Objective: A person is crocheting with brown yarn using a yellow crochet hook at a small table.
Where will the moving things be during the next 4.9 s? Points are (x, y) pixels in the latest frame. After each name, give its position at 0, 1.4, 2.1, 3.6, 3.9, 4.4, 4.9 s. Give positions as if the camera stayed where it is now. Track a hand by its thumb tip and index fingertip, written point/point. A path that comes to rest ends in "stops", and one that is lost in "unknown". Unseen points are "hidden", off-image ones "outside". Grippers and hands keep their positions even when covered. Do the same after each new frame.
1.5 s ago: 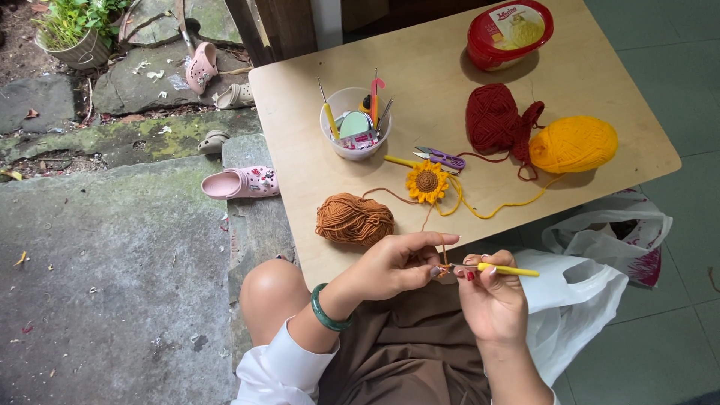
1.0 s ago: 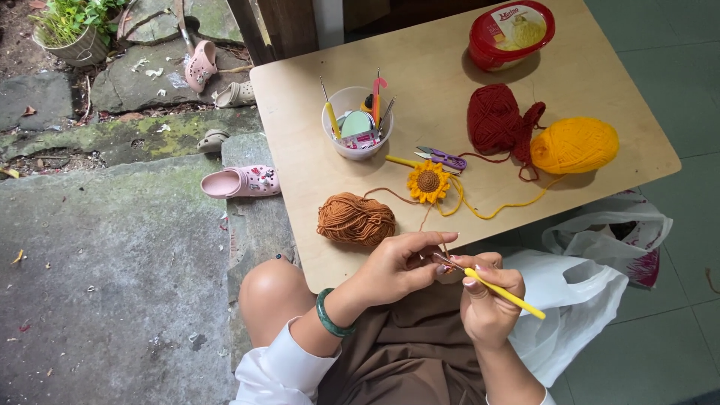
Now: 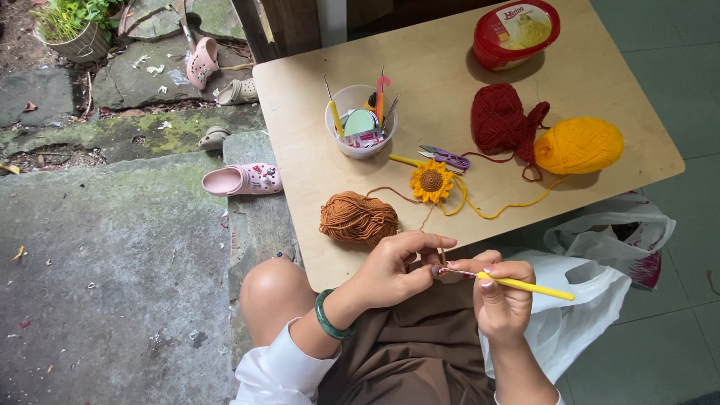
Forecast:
yellow crochet hook: (510, 282) (486, 304) (522, 285) (512, 295) (518, 295) (508, 269) (503, 283)
small brown crochet piece: (442, 271) (457, 265) stops
left hand: (429, 268)/(454, 247) (451, 264)/(458, 235) (440, 265)/(459, 239) (448, 267)/(460, 235) stops
right hand: (485, 280)/(491, 276) (468, 285)/(479, 290) (496, 281)/(502, 274) (485, 286)/(497, 285) (490, 287)/(499, 286) (500, 269)/(501, 263) (482, 280)/(490, 274)

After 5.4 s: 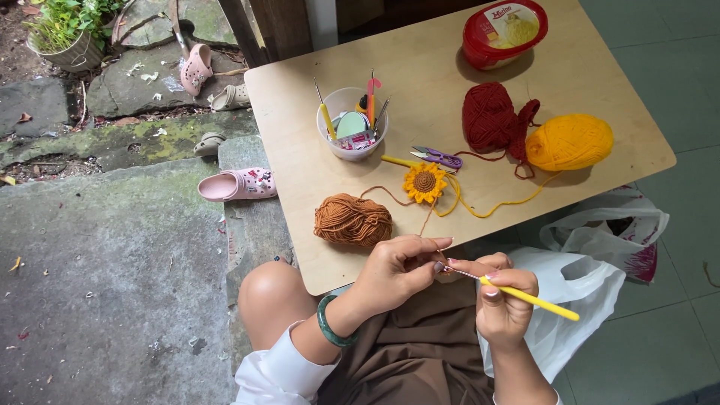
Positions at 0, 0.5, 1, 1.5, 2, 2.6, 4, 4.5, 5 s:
yellow crochet hook: (513, 291) (503, 309) (507, 303) (482, 309) (485, 304) (489, 305) (483, 314) (510, 295) (519, 290)
small brown crochet piece: (444, 267) (445, 263) (444, 261) (447, 257) (449, 270) (452, 269) (463, 275) (445, 270) (443, 283)
left hand: (435, 264)/(449, 243) (440, 261)/(447, 239) (439, 260)/(445, 237) (440, 257)/(440, 229) (443, 267)/(450, 237) (446, 265)/(452, 233) (459, 275)/(467, 257) (438, 269)/(451, 239) (432, 281)/(456, 259)
right hand: (486, 288)/(492, 283) (478, 290)/(480, 292) (480, 287)/(484, 291) (462, 285)/(458, 285) (465, 281)/(456, 285) (469, 283)/(459, 285) (466, 281)/(461, 292) (486, 289)/(484, 285) (496, 290)/(492, 287)

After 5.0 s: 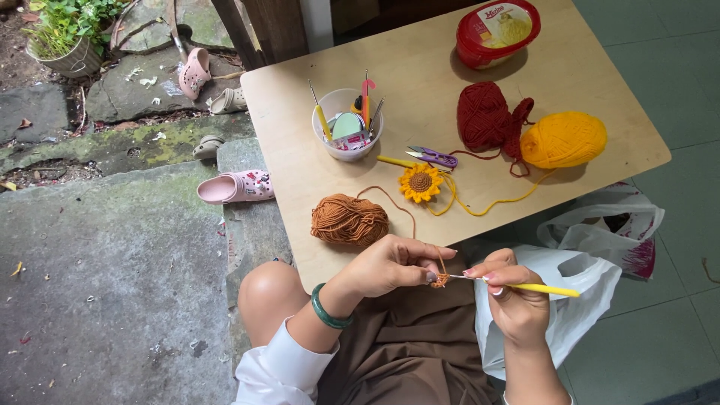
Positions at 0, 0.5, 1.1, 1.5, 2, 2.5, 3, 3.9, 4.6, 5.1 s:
yellow crochet hook: (515, 286) (487, 288) (502, 281) (506, 288) (491, 305) (476, 303) (488, 303) (480, 299) (507, 290) (511, 275)
small brown crochet piece: (440, 280) (443, 271) (441, 268) (442, 265) (442, 262) (449, 262) (445, 270) (445, 265) (441, 272) (441, 279)
left hand: (429, 278)/(453, 256) (438, 271)/(451, 243) (427, 266)/(447, 236) (428, 262)/(444, 234) (433, 262)/(443, 233) (443, 262)/(442, 229) (439, 266)/(447, 233) (429, 265)/(449, 235) (436, 269)/(451, 240) (436, 273)/(456, 254)
right hand: (492, 287)/(488, 283) (462, 281)/(457, 274) (482, 282)/(477, 278) (480, 284)/(473, 280) (468, 281)/(460, 287) (455, 274)/(451, 274) (464, 275)/(458, 284) (460, 276)/(452, 277) (485, 288)/(482, 286) (498, 278)/(490, 275)

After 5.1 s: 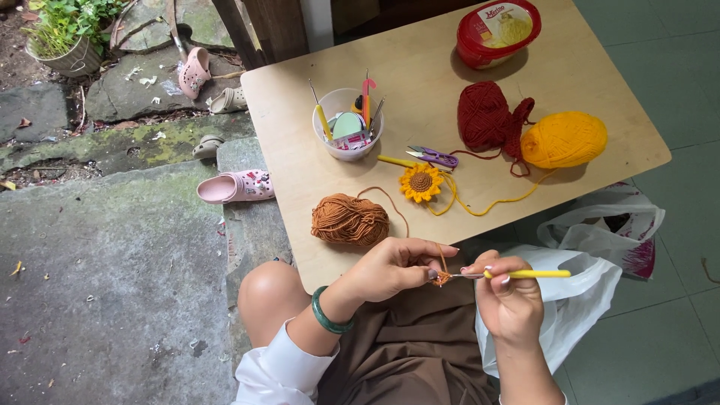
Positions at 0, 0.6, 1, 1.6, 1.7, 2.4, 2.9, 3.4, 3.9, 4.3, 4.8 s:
yellow crochet hook: (511, 275) (499, 281) (509, 281) (478, 303) (474, 306) (499, 300) (505, 278) (484, 307) (476, 304) (505, 293) (518, 291)
small brown crochet piece: (441, 278) (442, 275) (438, 277) (445, 262) (451, 263) (444, 266) (446, 271) (450, 271) (461, 269) (451, 270) (444, 276)
left hand: (436, 272)/(456, 253) (435, 271)/(452, 251) (429, 274)/(451, 253) (437, 261)/(446, 233) (445, 263)/(448, 231) (436, 264)/(448, 234) (440, 269)/(453, 242) (445, 270)/(459, 244) (453, 270)/(459, 263) (447, 269)/(456, 232) (438, 273)/(456, 243)
right hand: (499, 277)/(490, 274) (483, 281)/(476, 276) (488, 284)/(478, 282) (459, 273)/(451, 274) (461, 274)/(450, 278) (472, 284)/(466, 287) (487, 278)/(483, 271) (467, 289)/(460, 290) (465, 281)/(459, 287) (484, 286)/(484, 286) (493, 288)/(491, 285)

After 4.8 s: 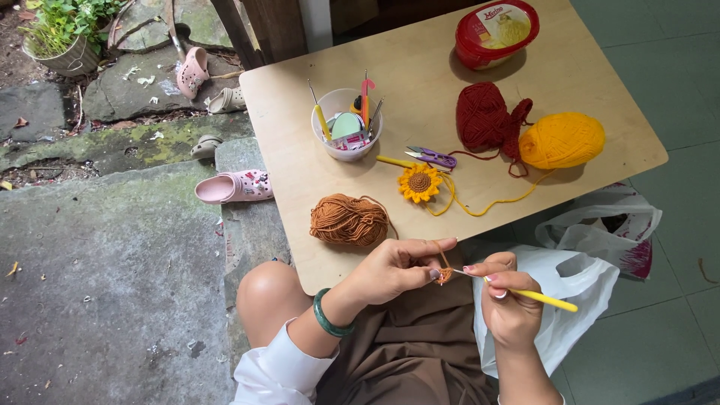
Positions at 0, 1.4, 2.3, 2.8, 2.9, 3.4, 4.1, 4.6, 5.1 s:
yellow crochet hook: (516, 290) (506, 290) (468, 305) (498, 297) (501, 291) (491, 297) (478, 312) (504, 295) (513, 289)
small brown crochet piece: (443, 276) (437, 270) (448, 264) (439, 269) (438, 268) (443, 274) (458, 275) (446, 267) (441, 277)
left hand: (437, 273)/(454, 243) (422, 267)/(444, 242) (443, 263)/(444, 229) (435, 264)/(444, 232) (430, 266)/(446, 233) (437, 272)/(454, 246) (453, 276)/(461, 240) (440, 269)/(446, 269) (433, 275)/(454, 248)
right hand: (492, 288)/(489, 284) (476, 285)/(467, 281) (460, 277)/(451, 279) (474, 285)/(465, 286) (476, 284)/(469, 282) (468, 287)/(464, 285) (468, 284)/(460, 292) (481, 286)/(481, 284) (493, 289)/(488, 284)

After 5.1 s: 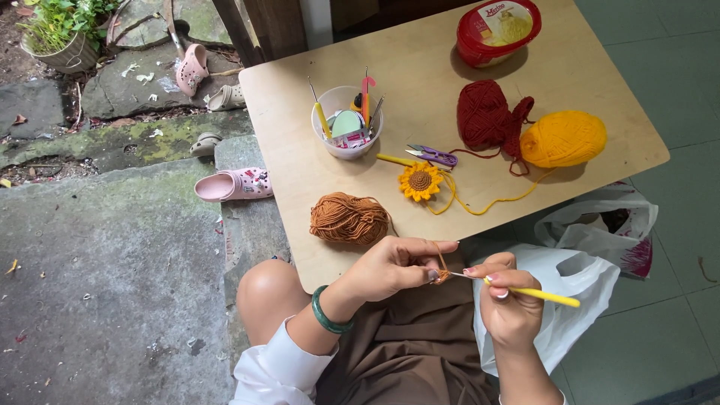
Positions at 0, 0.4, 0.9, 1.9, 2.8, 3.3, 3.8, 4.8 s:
yellow crochet hook: (515, 288) (500, 282) (503, 280) (495, 303) (491, 299) (484, 300) (469, 301) (511, 288)
small brown crochet piece: (442, 276) (443, 270) (442, 270) (440, 266) (433, 261) (433, 259) (444, 255) (442, 268)
left hand: (435, 274)/(456, 246) (439, 271)/(453, 239) (438, 268)/(444, 266) (430, 266)/(445, 239) (423, 261)/(438, 236) (427, 257)/(437, 232) (440, 255)/(438, 225) (434, 265)/(447, 238)
right hand: (495, 289)/(490, 283) (482, 281)/(480, 273) (489, 281)/(483, 276) (475, 286)/(469, 287) (467, 286)/(461, 284) (461, 283)/(455, 281) (452, 280)/(451, 272) (484, 283)/(479, 276)

